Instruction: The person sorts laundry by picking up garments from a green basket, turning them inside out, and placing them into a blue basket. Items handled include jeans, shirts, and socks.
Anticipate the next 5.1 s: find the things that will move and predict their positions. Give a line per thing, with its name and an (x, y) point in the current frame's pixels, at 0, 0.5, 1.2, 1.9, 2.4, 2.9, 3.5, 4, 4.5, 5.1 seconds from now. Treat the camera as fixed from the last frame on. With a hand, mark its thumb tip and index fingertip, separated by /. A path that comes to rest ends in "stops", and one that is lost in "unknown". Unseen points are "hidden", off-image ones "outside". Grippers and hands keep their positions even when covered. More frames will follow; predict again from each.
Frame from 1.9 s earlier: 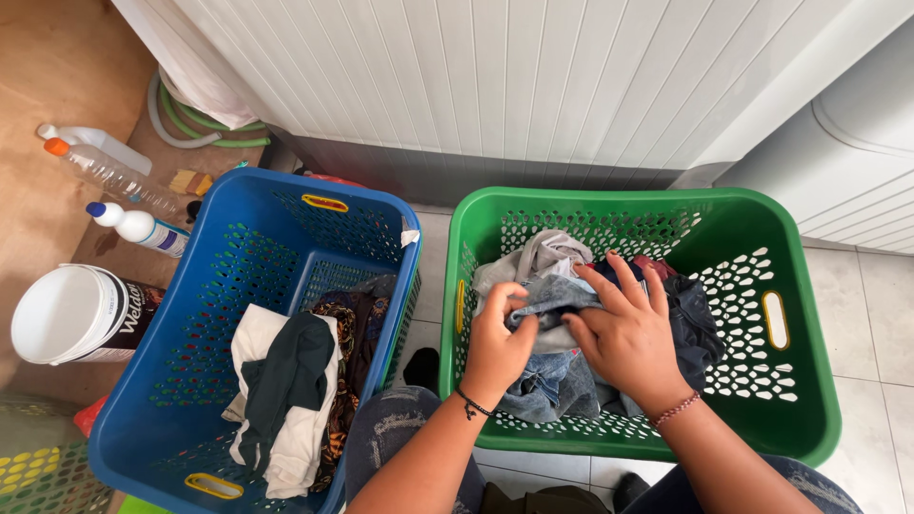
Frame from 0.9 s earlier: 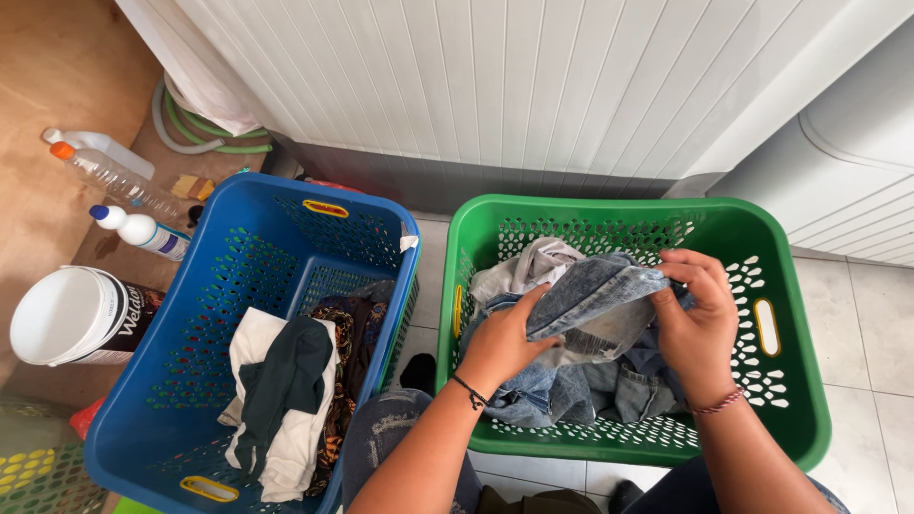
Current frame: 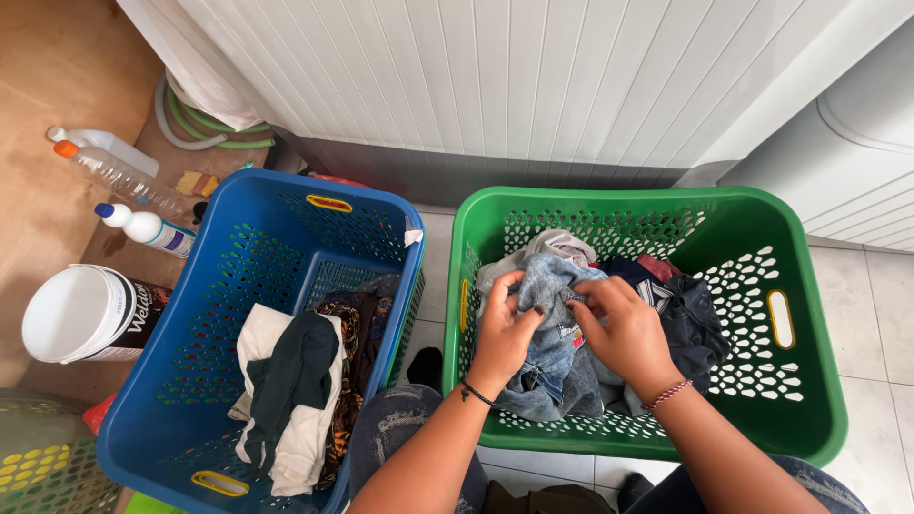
light blue denim jeans: (553, 331) (550, 342) (544, 349) (554, 346) (551, 349) (567, 346) (560, 348) (565, 329) (570, 338) (558, 349)
left hand: (540, 308)/(528, 274) (532, 291)/(533, 298) (524, 295)/(528, 308) (526, 293)/(522, 304) (520, 291)/(506, 314) (559, 330)/(538, 300) (549, 325)/(558, 322) (569, 350)/(576, 347) (584, 362)/(570, 329) (546, 318)/(546, 312)
right hand: (574, 307)/(580, 290) (580, 330)/(575, 324) (569, 325)/(565, 313) (615, 310)/(607, 307) (605, 318)/(609, 309) (596, 311)/(602, 305) (591, 309)/(588, 297) (590, 311)/(588, 306) (582, 326)/(585, 317) (577, 331)/(581, 312)

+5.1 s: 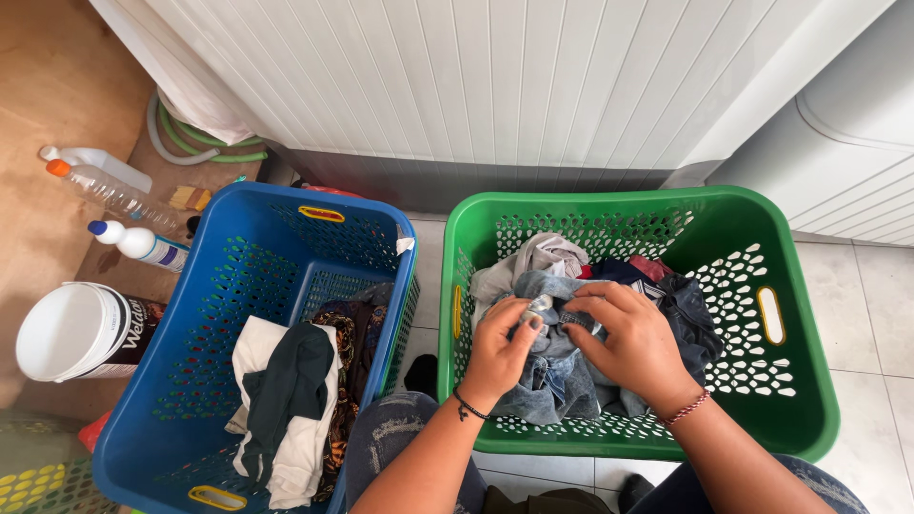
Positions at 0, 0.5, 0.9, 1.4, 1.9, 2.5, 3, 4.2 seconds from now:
left hand: (539, 319)/(540, 313) (478, 297)/(497, 295) (485, 297)/(503, 310) (535, 324)/(530, 316) (550, 342)/(539, 331) (524, 315)/(516, 305) (514, 302)/(518, 307) (538, 305)/(536, 297)
right hand: (571, 331)/(574, 312) (560, 346)/(556, 312) (580, 324)/(577, 316) (567, 343)/(571, 326) (576, 340)/(583, 330) (607, 308)/(614, 278) (618, 321)/(613, 312) (587, 312)/(571, 300)

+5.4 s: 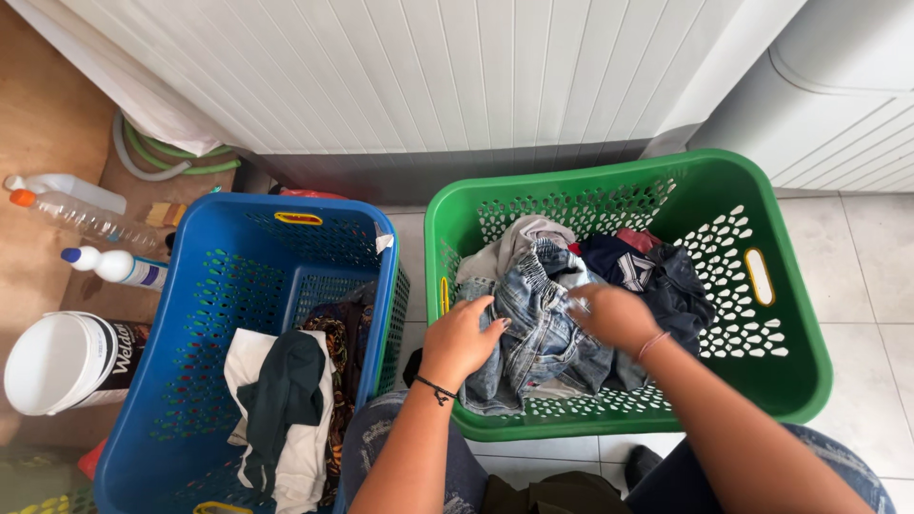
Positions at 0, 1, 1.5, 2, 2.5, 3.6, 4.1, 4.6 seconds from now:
light blue denim jeans: (540, 326) (535, 314) (545, 333) (544, 328) (548, 329) (507, 299) (531, 292) (515, 281)
left hand: (503, 323)/(488, 299) (487, 323)/(497, 315) (478, 309)/(488, 293) (468, 300)/(474, 282) (527, 341)/(495, 260) (420, 293)/(408, 284) (452, 291)/(444, 282) (489, 300)/(479, 300)
right hand: (570, 316)/(572, 300) (540, 346)/(517, 328) (604, 301)/(585, 285) (573, 316)/(582, 281) (555, 297)/(573, 294) (579, 339)/(564, 310) (538, 353)/(532, 295) (509, 308)/(515, 259)

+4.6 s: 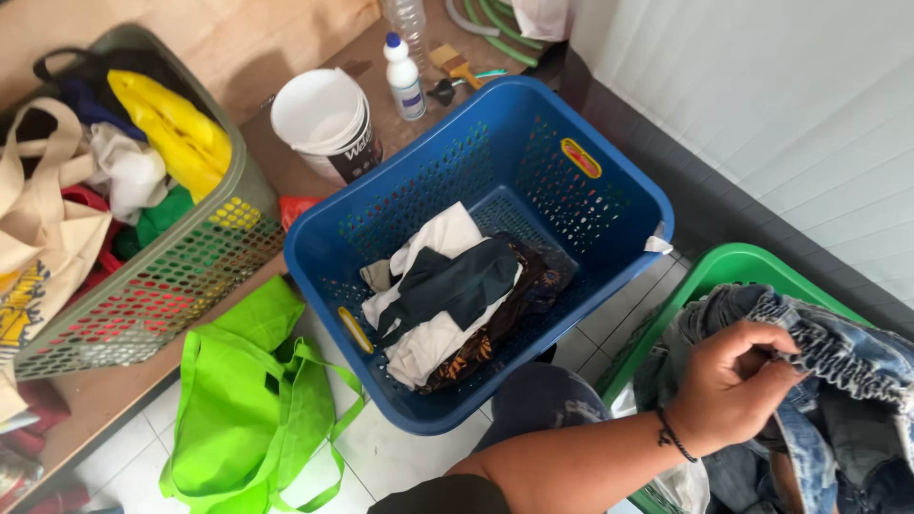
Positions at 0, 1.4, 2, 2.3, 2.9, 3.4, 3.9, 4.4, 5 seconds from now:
light blue denim jeans: (821, 371) (498, 259) (517, 264) stops
small dark navy garment: (831, 459) (831, 459) (749, 376) (727, 369) (824, 413) (680, 380) (717, 394) (727, 388) (731, 405)
left hand: (795, 373)/(783, 367) (723, 310)/(673, 286) (621, 264)/(593, 246) (608, 257)/(598, 243) (749, 342)/(727, 345) (746, 348)/(755, 350) (790, 362)/(803, 362) (810, 408)/(837, 362) (774, 361)/(771, 365)
right hand: (716, 373)/(748, 333) (560, 392)/(543, 369) (770, 399)/(766, 385) (715, 402)/(711, 398) (803, 393)/(779, 392) (771, 464)/(769, 440) (849, 418)/(870, 407) (805, 410)/(792, 404) (868, 420)/(852, 422)

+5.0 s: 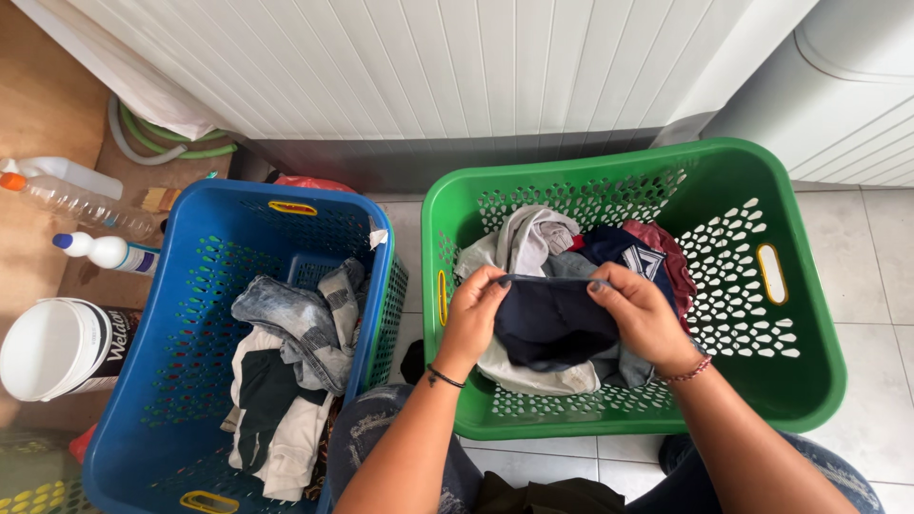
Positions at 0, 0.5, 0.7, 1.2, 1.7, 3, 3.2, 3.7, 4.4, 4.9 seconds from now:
small dark navy garment: (551, 320) (535, 320) (532, 330) (540, 329) (545, 325) (533, 319) (535, 328) (533, 328) (529, 327) (518, 297)
left hand: (507, 284)/(510, 287) (534, 302)/(536, 303) (535, 302)/(538, 297) (520, 311)/(524, 296) (522, 303)/(504, 266) (515, 290)/(520, 301) (495, 282)/(506, 287) (520, 297)/(521, 305) (530, 295)/(517, 289) (556, 315)/(545, 314)
right hand: (593, 289)/(586, 297) (543, 335)/(551, 267) (556, 316)/(558, 304) (555, 327)/(559, 298) (568, 309)/(552, 302) (552, 317)/(557, 313) (578, 297)/(573, 292) (591, 287)/(589, 278) (565, 317)/(567, 310) (562, 314)/(563, 308)

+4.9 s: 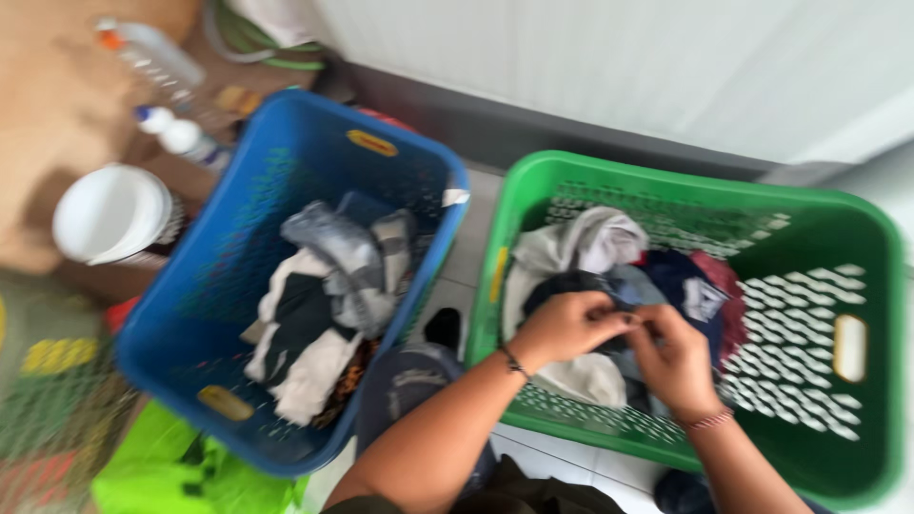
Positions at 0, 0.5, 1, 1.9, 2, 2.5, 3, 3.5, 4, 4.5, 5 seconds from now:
small dark navy garment: (586, 297) (593, 301) (608, 321) (612, 326) (619, 325) (620, 336) (636, 336) (593, 305) (645, 323) (642, 330) (646, 333)
left hand: (626, 325)/(610, 322) (604, 329)/(614, 318) (600, 302)/(598, 301) (592, 289)/(589, 289) (593, 288)/(591, 289) (605, 306)/(602, 308) (610, 314)/(609, 316) (577, 281)/(580, 273) (623, 346)/(609, 332) (605, 333)/(596, 328) (592, 286)/(587, 298)
right hand: (630, 327)/(633, 321) (619, 334)/(631, 330) (637, 323)/(637, 317) (651, 326)/(669, 312) (662, 318)/(678, 302) (667, 321)/(669, 302) (719, 323)/(738, 290) (584, 357)/(585, 333) (666, 301)/(649, 298) (680, 299)/(668, 285) (706, 297)/(714, 299)

